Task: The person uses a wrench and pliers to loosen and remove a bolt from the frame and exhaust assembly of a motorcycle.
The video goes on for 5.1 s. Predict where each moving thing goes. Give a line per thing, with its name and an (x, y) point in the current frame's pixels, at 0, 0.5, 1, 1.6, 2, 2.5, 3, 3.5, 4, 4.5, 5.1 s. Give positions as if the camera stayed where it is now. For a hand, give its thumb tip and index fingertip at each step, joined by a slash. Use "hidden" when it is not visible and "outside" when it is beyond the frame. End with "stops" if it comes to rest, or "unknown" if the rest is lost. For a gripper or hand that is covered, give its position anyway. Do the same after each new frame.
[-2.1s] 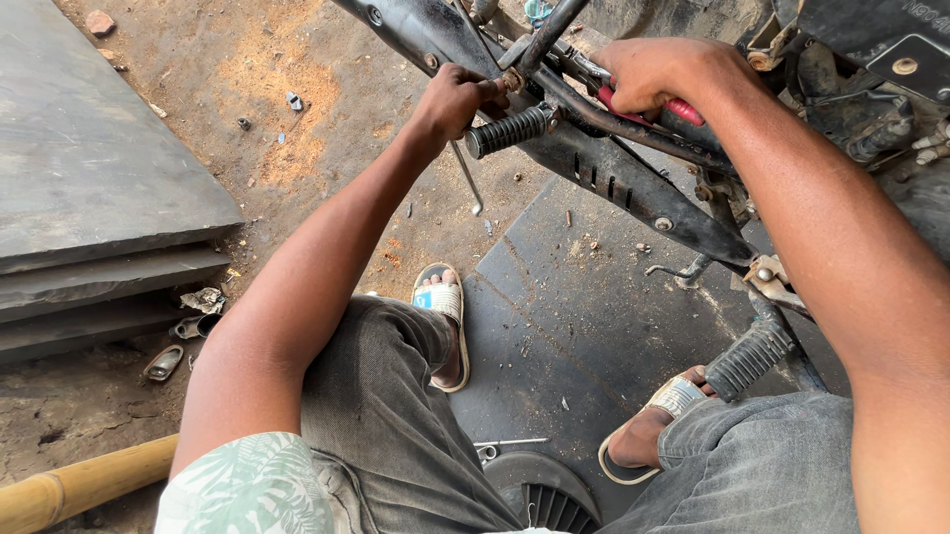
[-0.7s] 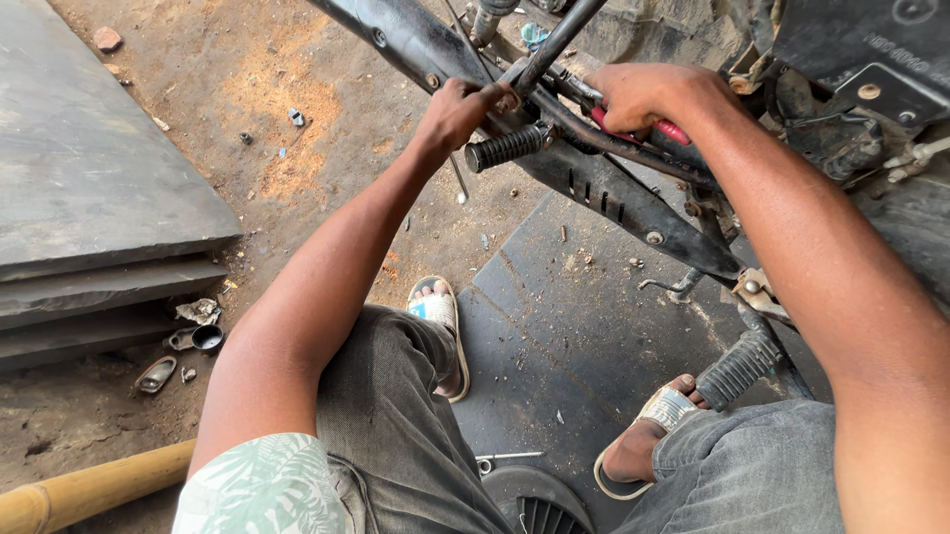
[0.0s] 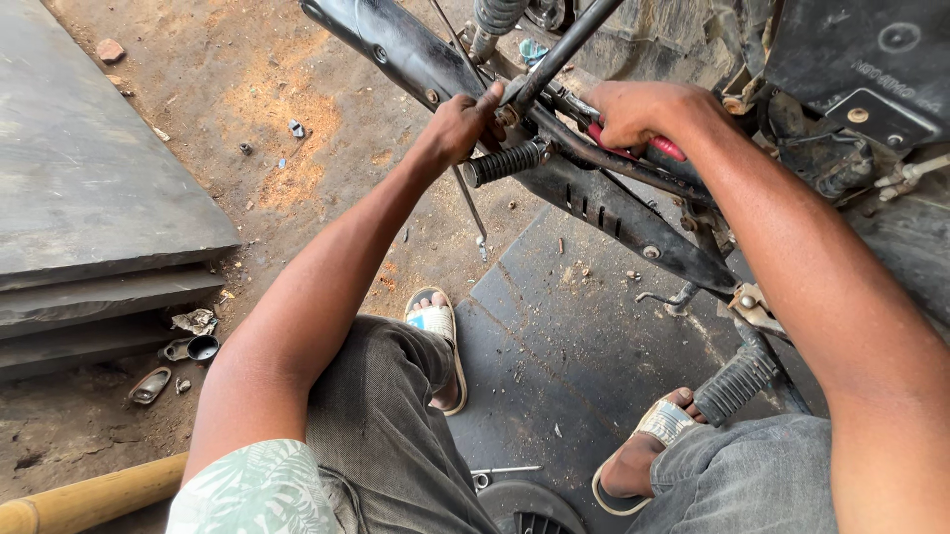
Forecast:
left hand: (501, 94)/(499, 134) (511, 116)/(504, 137) (516, 116)/(504, 139) (514, 113)/(505, 137) (504, 122)/(505, 131) (507, 123)/(509, 132) (509, 117)/(510, 130) (504, 115)/(507, 126) (497, 112)/(504, 127) (503, 113)/(506, 126) (510, 121)/(507, 125)

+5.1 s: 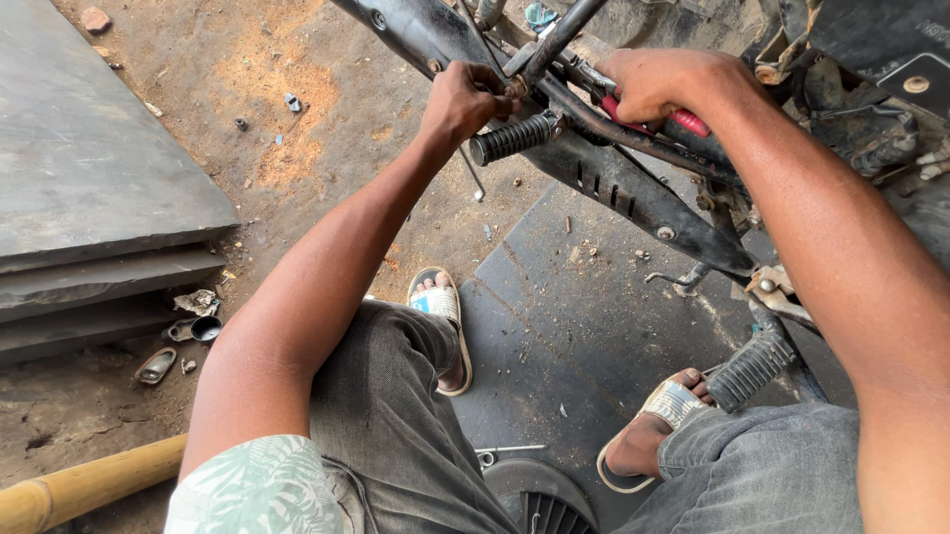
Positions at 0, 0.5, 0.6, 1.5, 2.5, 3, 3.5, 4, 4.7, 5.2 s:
silver offset ring wrench: (462, 151) (460, 149) (459, 153) (460, 135) (486, 143) (500, 169) (521, 169) (535, 165) (520, 169) (531, 168)
left hand: (512, 95)/(509, 99) (509, 97)/(507, 98) (506, 92)/(511, 102) (479, 94)/(496, 90) (485, 62)/(485, 71) (502, 87)/(501, 96) (497, 107)/(507, 111) (501, 99)/(526, 118) (502, 109)/(515, 120) (499, 102)/(514, 117)

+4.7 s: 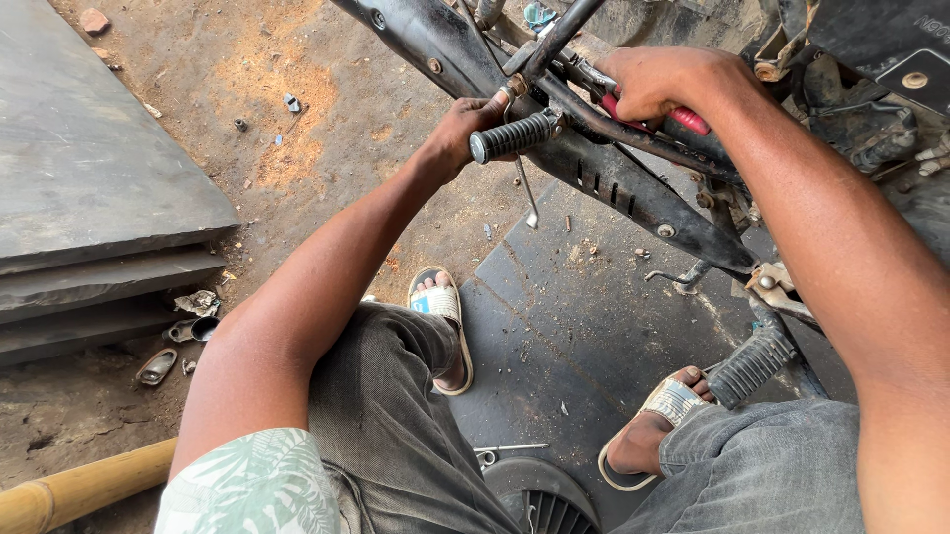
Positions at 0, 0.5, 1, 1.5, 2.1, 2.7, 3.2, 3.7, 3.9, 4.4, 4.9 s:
silver offset ring wrench: (518, 163) (529, 162) (528, 161) (521, 159) (497, 95) (484, 101) (490, 103) (466, 40) (491, 53) (556, 137) (431, 57)
left hand: (499, 103)/(513, 114) (496, 95)/(512, 111) (505, 99)/(521, 105) (510, 116)/(515, 116) (476, 98)/(485, 84) (475, 108)/(484, 122) (480, 95)/(485, 109) (471, 40)/(457, 25) (495, 58)/(493, 63) (545, 127)/(547, 114) (421, 40)/(435, 53)

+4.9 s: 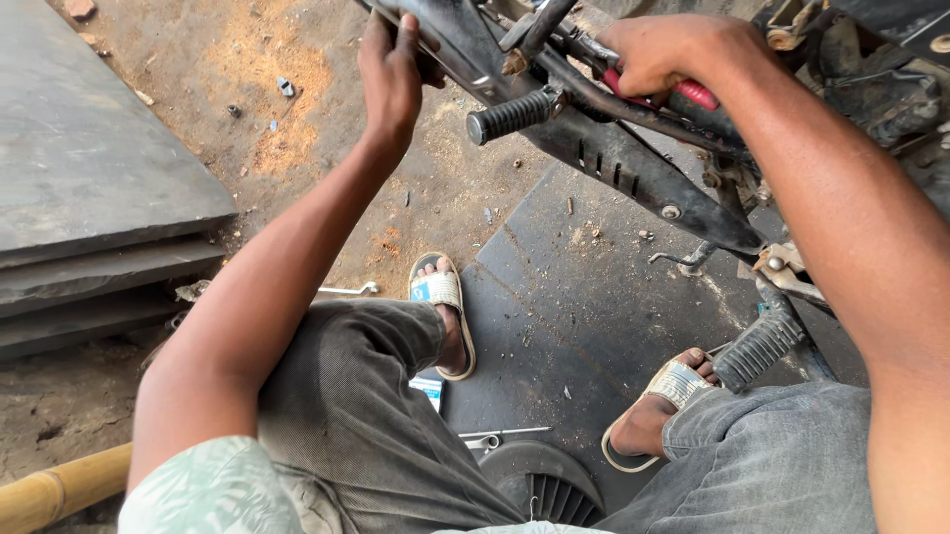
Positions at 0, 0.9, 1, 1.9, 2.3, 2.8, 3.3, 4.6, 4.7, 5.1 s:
silver offset ring wrench: (416, 37) (421, 44) (426, 40) (464, 39) (441, 33) (435, 31) (562, 116) (432, 43) (432, 41) (447, 29)
left hand: (405, 19)/(420, 32) (408, 28)/(420, 39) (405, 20)/(410, 26) (453, 41)/(458, 20) outside/(432, 5) outside (559, 102)/(557, 98) outside/(403, 4) outside outside

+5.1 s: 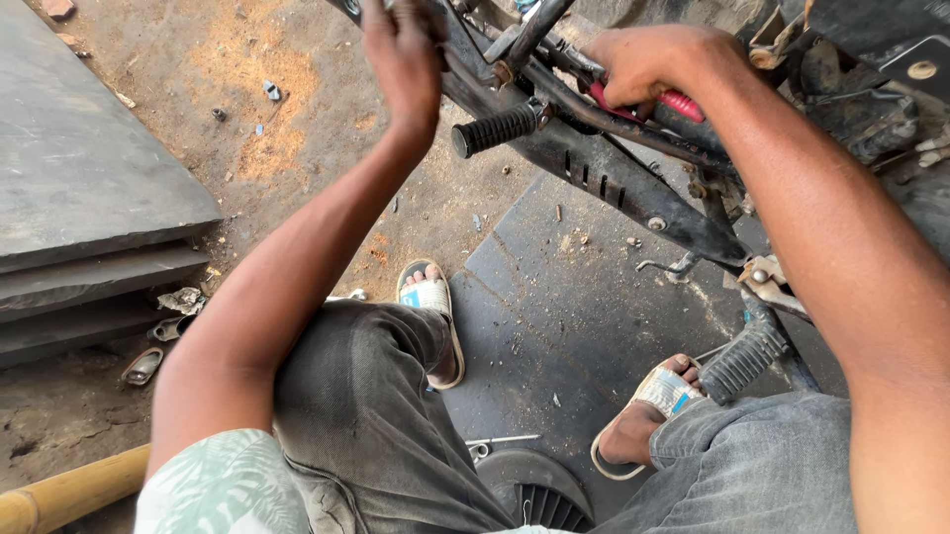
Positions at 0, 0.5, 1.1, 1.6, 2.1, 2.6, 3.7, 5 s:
silver offset ring wrench: (441, 37) (530, 120) (426, 44) (428, 45) (548, 120) stops
left hand: outside/(425, 8) (547, 130)/(529, 120) (406, 5)/(411, 10) (392, 4)/(402, 6) (561, 139)/(563, 126) (573, 130)/(559, 120) (567, 140)/(556, 122) (579, 137)/(569, 115)
right hand: (622, 96)/(600, 86) (622, 93)/(597, 74) (619, 94)/(597, 80) (618, 98)/(596, 86) (628, 92)/(597, 65) (619, 89)/(601, 66) (621, 97)/(598, 71) (607, 98)/(589, 69)

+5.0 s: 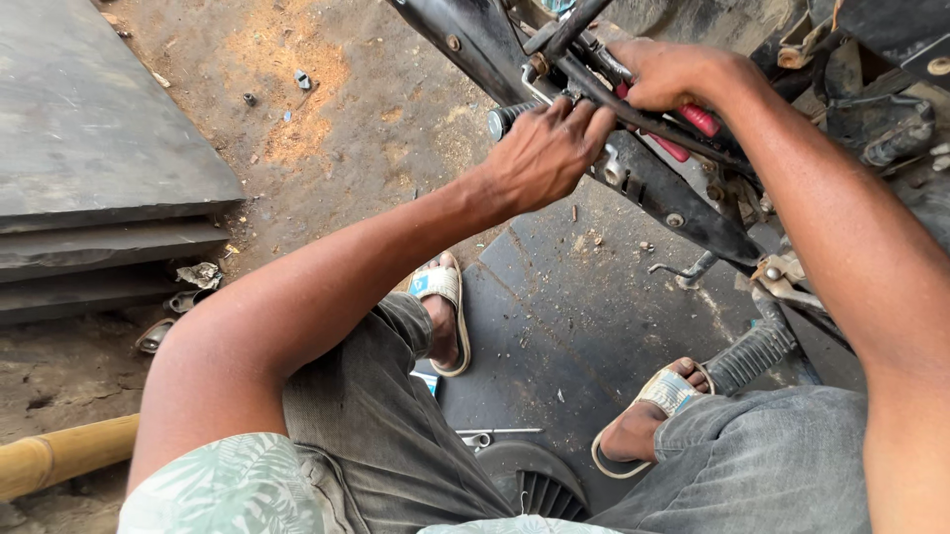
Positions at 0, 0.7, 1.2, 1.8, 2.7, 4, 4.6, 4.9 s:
silver offset ring wrench: (572, 120) (447, 34) (449, 32) (457, 31) (460, 35) (449, 29) (517, 44) (553, 114)
left hand: (605, 138)/(596, 116) outside outside (434, 8)/outside (428, 0)/outside (431, 5)/(434, 8) (532, 50)/(536, 46) (566, 130)/(562, 110)

